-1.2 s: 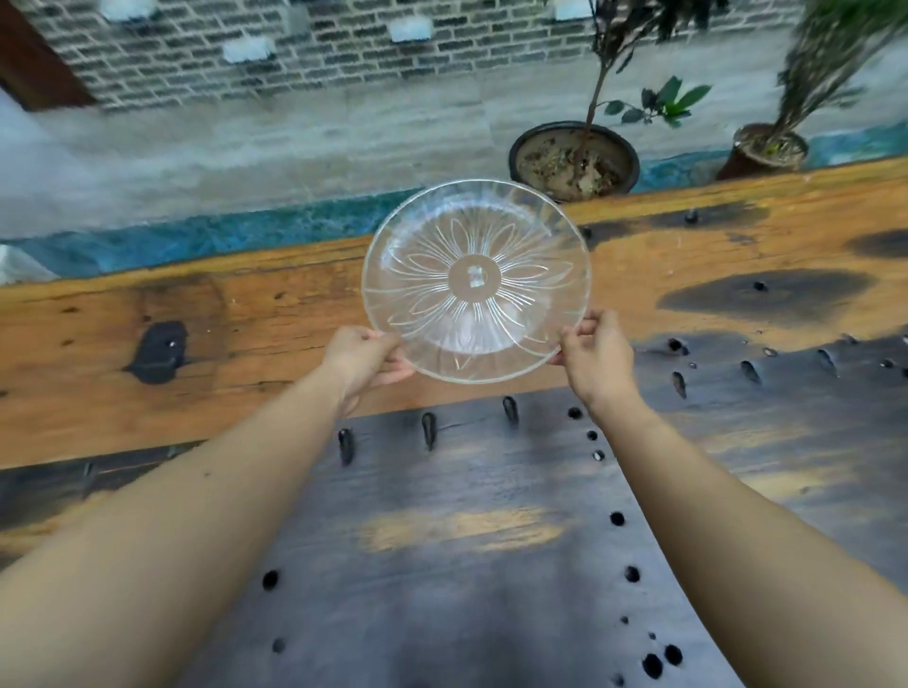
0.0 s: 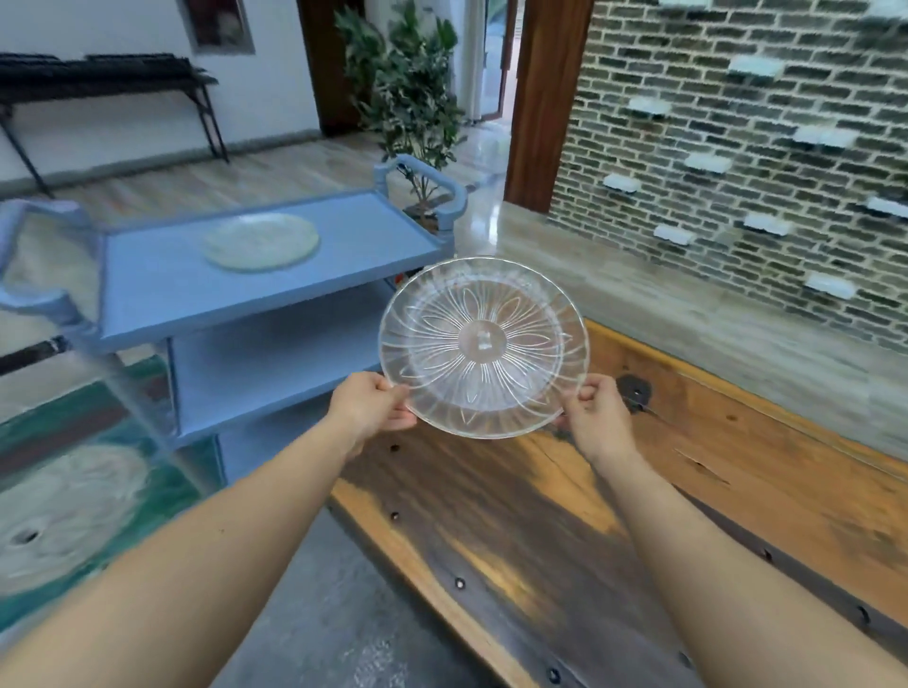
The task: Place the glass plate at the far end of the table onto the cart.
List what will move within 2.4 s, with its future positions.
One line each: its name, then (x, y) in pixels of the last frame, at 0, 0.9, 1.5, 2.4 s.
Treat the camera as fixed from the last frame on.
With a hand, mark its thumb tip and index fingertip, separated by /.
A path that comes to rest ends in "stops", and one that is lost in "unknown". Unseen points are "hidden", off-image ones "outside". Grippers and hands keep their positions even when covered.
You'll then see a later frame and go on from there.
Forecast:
clear glass plate with flower pattern: (484, 346) (319, 262) (249, 218) (243, 229)
left hand: (404, 389)/(397, 402) (259, 306)/(259, 317) (200, 253)/(199, 260) (198, 240)/(192, 251)
right hand: (563, 385)/(575, 384) (388, 281)/(391, 277) (308, 238)/(314, 235) (291, 243)/(301, 248)

